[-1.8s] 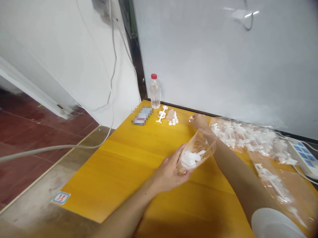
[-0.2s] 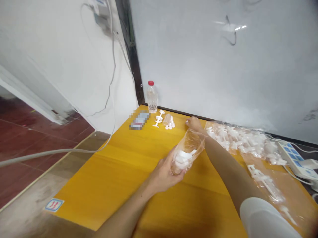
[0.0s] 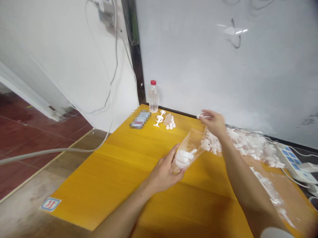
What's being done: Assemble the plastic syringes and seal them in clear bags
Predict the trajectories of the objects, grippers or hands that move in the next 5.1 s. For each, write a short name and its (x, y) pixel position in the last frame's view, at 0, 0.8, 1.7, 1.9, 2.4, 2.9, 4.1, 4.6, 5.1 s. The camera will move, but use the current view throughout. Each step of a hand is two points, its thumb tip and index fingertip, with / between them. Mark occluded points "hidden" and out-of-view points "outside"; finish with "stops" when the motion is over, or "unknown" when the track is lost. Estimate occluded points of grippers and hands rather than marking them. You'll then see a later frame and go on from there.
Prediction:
clear bag filled with syringe and nozzles: (189, 152) (209, 190) (202, 194) (203, 192) (204, 195) (203, 189) (206, 202) (200, 203) (205, 153)
left hand: (183, 170)/(178, 144) (207, 173)/(199, 158) (205, 164)/(196, 160) (205, 164)/(198, 163) (202, 164)/(195, 162) (205, 165)/(200, 160) (206, 167)/(198, 171) (200, 168)/(198, 169) (207, 155)/(206, 148)
right hand: (201, 121)/(198, 121) (233, 175)/(224, 175) (222, 167)/(216, 164) (226, 162)/(216, 165) (219, 167)/(215, 165) (224, 165)/(220, 162) (217, 169)/(214, 174) (215, 169)/(214, 179) (203, 166)/(209, 151)

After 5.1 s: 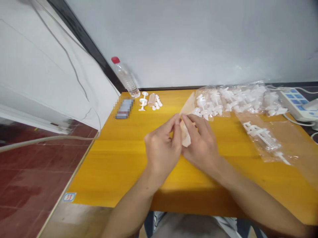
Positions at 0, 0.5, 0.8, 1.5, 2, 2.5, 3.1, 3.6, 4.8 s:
clear bag filled with syringe and nozzles: (186, 122) (184, 110) (193, 105) stops
clear syringe barrel: (152, 100) (152, 100) (152, 100) (145, 95) (142, 107) (178, 132) (185, 136) (185, 137) (197, 134)
white syringe nozzle tip: hidden hidden hidden (177, 84) (158, 92) (194, 130) (201, 136) (200, 136) hidden
left hand: (178, 123)/(180, 116) (154, 110)/(152, 108) (147, 103)/(144, 102) (145, 96)/(143, 96) (133, 107)/(134, 106) (169, 126)/(172, 129) (180, 128)/(180, 135) (183, 142)/(182, 135) (149, 109)/(142, 104)
right hand: (178, 136)/(181, 118) (190, 88)/(189, 89) (196, 89)/(196, 88) (176, 87)/(176, 82) (159, 92)/(159, 93) (199, 131)/(197, 130) (202, 139)/(201, 135) (203, 138)/(201, 136) (209, 126)/(214, 144)

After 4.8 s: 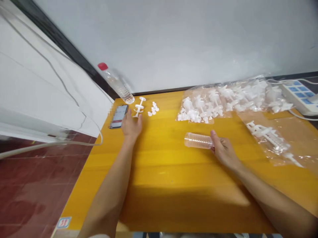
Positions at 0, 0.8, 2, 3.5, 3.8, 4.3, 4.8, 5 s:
clear syringe barrel: (198, 141) (204, 144) (205, 143) (203, 145) (206, 148) (191, 141) (186, 138) (171, 139)
white syringe nozzle tip: hidden hidden hidden hidden hidden (210, 139) (205, 134) (191, 133)
white syringe plunger with cap: (139, 108) hidden (183, 144) (186, 146) (189, 150) (172, 142) (164, 141) (149, 143)
clear flat plastic bag: hidden hidden hidden hidden (306, 142) (306, 142) outside (225, 160)
right hand: (210, 132)/(218, 150) (214, 133)/(223, 147) (216, 132)/(222, 146) (212, 134)/(220, 148) (212, 136)/(221, 150) (287, 124)/(304, 125) (295, 150)/(290, 137) (226, 165)/(218, 162)

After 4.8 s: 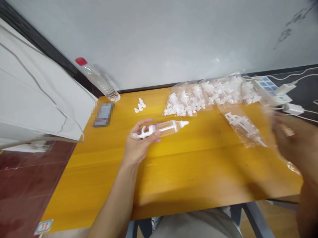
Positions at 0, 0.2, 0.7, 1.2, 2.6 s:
clear syringe barrel: (167, 128) (153, 130) (154, 147) (152, 150) (196, 155)
white syringe nozzle tip: (184, 124) (171, 124) (170, 143) (168, 147) hidden
white syringe plunger with cap: (146, 132) (131, 135) (134, 151) (132, 154) (181, 156)
clear flat plastic bag: (281, 136) (205, 147) (205, 151) (217, 165) (211, 148)
left hand: (160, 132)/(152, 121) (146, 135)/(138, 123) (146, 151)/(141, 138) (144, 155)/(139, 141) (176, 162)/(179, 159)
right hand: (255, 130)/(253, 121) (204, 150)/(199, 149) (185, 159)/(181, 154) (208, 156)/(214, 161) (188, 157)/(182, 153)

